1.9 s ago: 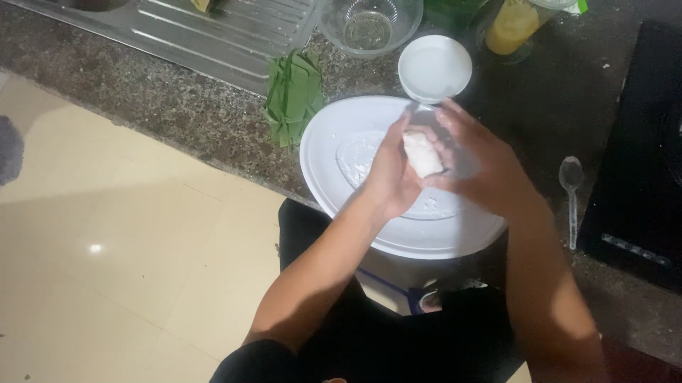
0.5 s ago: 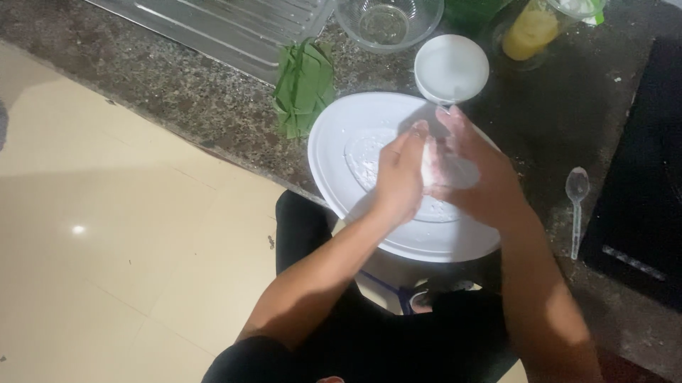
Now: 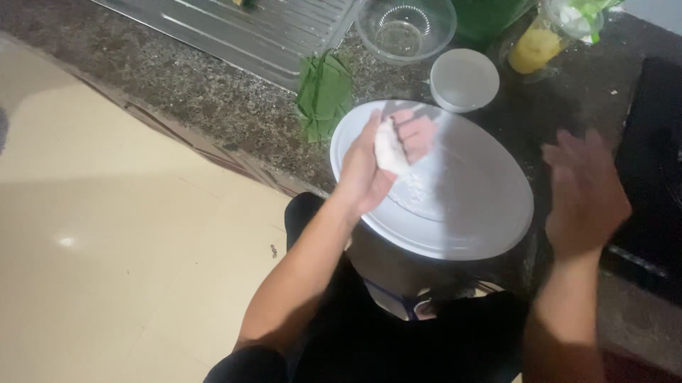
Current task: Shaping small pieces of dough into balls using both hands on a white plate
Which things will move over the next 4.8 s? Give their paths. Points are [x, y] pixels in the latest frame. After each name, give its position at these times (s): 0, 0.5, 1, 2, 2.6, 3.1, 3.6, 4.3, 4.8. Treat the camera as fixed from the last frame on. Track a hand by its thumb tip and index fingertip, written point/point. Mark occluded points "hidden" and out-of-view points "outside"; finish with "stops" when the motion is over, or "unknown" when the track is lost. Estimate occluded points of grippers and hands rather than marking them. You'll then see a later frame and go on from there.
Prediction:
small piece of white dough: [389, 147] [375, 138] [367, 134] [372, 152] [373, 137] [397, 153] [461, 139] [476, 175] [464, 156]
left hand: [375, 110]/[418, 113] [373, 97]/[393, 98] [370, 92]/[398, 108] [375, 98]/[381, 134] [368, 97]/[385, 124] [413, 103]/[412, 115] [454, 122]/[462, 153] [387, 180]/[396, 159] [390, 175]/[392, 155]
right hand: [565, 165]/[558, 151] [562, 243]/[566, 228] [554, 247]/[551, 232] [562, 253]/[549, 245] [558, 251]/[543, 245] [566, 248]/[558, 235] [451, 168]/[466, 136] [520, 139]/[481, 165] [513, 130]/[467, 135]

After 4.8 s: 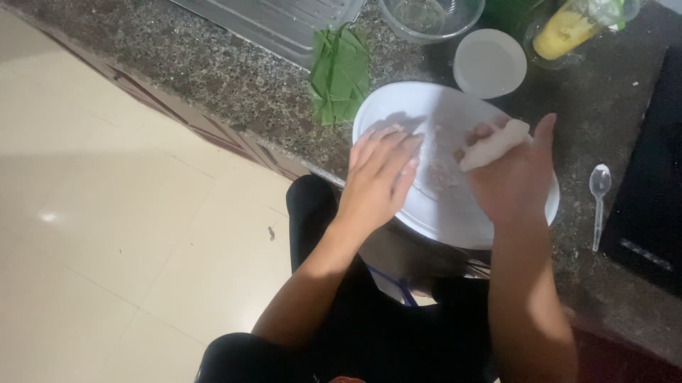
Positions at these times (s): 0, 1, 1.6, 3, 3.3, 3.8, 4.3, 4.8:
small piece of white dough: [494, 146] [432, 126] [453, 144] [438, 135] [432, 126] [454, 140] [473, 152] [482, 158]
left hand: [415, 164]/[419, 143] [436, 97]/[441, 98] [459, 110]/[458, 134] [460, 108]/[457, 114] [458, 91]/[448, 132] [474, 113]/[485, 146] [471, 130]/[497, 142] [491, 115]/[515, 127]
right hand: [552, 120]/[499, 124] [540, 171]/[519, 139] [475, 169]/[485, 133] [523, 179]/[526, 151] [493, 181]/[495, 149] [478, 158]/[484, 123] [472, 163]/[471, 152] [484, 156]/[491, 129]

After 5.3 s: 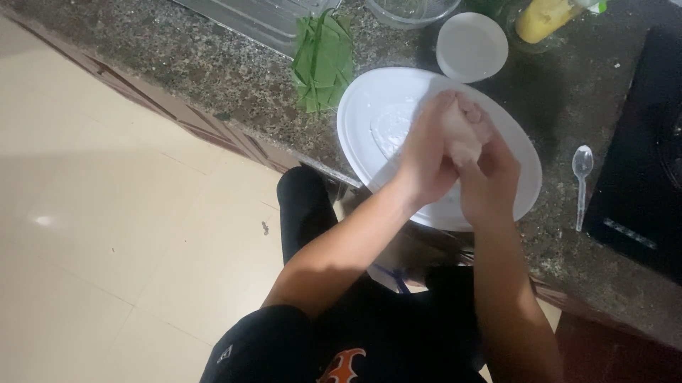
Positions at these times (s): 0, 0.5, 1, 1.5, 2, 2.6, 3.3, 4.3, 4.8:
small piece of white dough: [460, 134] [459, 131] [443, 133] [463, 144] [462, 144] [458, 152] [463, 137] [481, 114] [487, 137]
left hand: [462, 80]/[471, 102] [466, 106]/[477, 119] [449, 86]/[464, 105] [482, 116]/[470, 140] [476, 121]/[478, 139] [475, 109]/[476, 136] [478, 114]/[472, 139] [479, 100]/[484, 108] [549, 179]/[564, 121]
right hand: [451, 143]/[470, 110] [456, 139]/[467, 117] [451, 149]/[455, 131] [453, 156]/[461, 148] [452, 150]/[470, 129] [460, 151]/[454, 161] [457, 150]/[455, 157] [482, 139]/[491, 102] [459, 135]/[479, 105]

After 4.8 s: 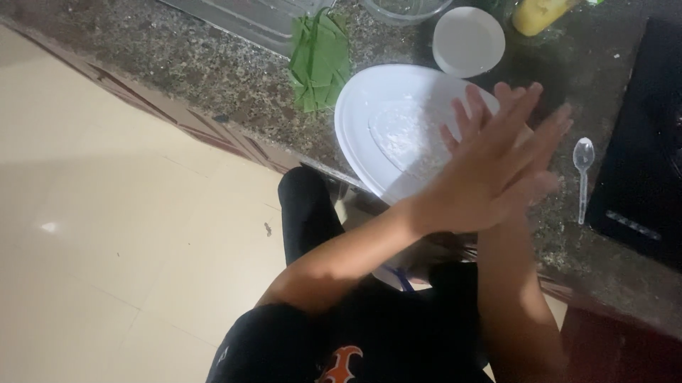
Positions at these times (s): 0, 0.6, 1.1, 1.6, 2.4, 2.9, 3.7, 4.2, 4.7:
small piece of white dough: [485, 135] [492, 160] [480, 149] [447, 136] [396, 115] [408, 119] [412, 129] stops
left hand: [547, 175]/[560, 117] [390, 122]/[406, 97] [368, 114]/[377, 89] [363, 117]/[371, 110] [366, 119]/[373, 108] [364, 121]/[373, 109] stops
right hand: [457, 133]/[476, 103] [502, 130]/[494, 142] [494, 134]/[478, 151] [424, 98]/[431, 106] [410, 151]/[399, 119] [417, 133]/[409, 115] [421, 174]/[426, 136] [431, 164]/[418, 137] [434, 147]/[429, 134]

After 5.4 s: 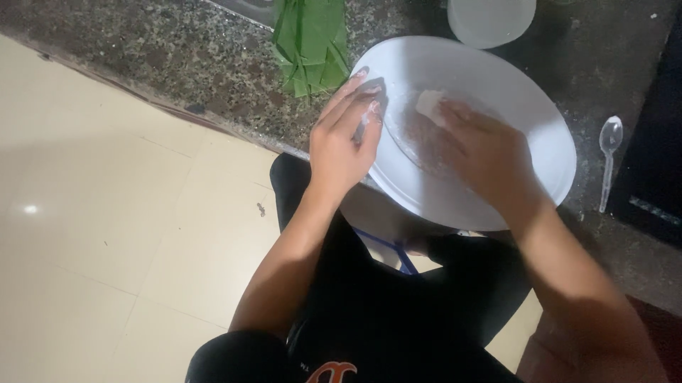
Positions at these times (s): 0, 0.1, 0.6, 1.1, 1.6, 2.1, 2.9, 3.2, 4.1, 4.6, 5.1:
right hand: [439, 135]/[437, 111] [438, 140]/[438, 106] [447, 129]/[443, 97] [415, 141]/[432, 86] [431, 134]/[433, 83] [449, 128]/[440, 91] [449, 167]/[497, 176] [462, 148]/[476, 153] [455, 98]/[474, 106] [448, 100]/[443, 94] [448, 100]/[455, 105]

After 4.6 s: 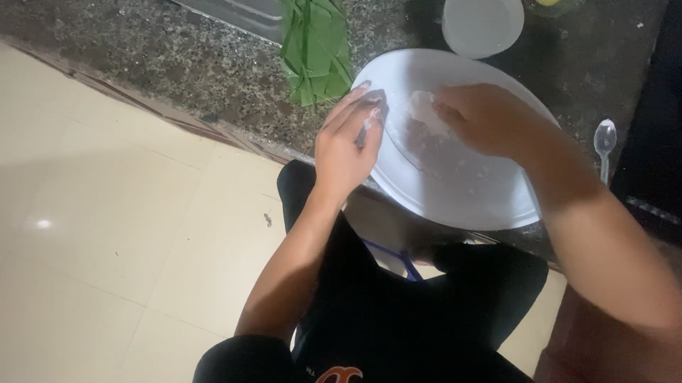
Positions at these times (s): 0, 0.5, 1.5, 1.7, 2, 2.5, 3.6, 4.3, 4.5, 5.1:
small piece of white dough: [428, 111] [431, 112] [420, 112] [420, 117] [452, 105] [445, 122] [503, 137] [463, 127] [468, 130] [473, 128]
left hand: [379, 112]/[381, 107] [379, 113]/[380, 108] [379, 114]/[381, 109] [378, 115]/[380, 109] [378, 116]/[379, 109] [379, 116]/[379, 109] [386, 127]/[391, 126] [442, 172]/[443, 122] [443, 172]/[449, 116] [444, 141]/[452, 108]
right hand: [442, 105]/[438, 101] [443, 106]/[450, 111] [418, 122]/[424, 105] [421, 125]/[423, 105] [458, 117]/[460, 96] [458, 134]/[452, 115] [494, 144]/[488, 117] [457, 158]/[453, 128] [458, 168]/[457, 139] [469, 144]/[470, 121]

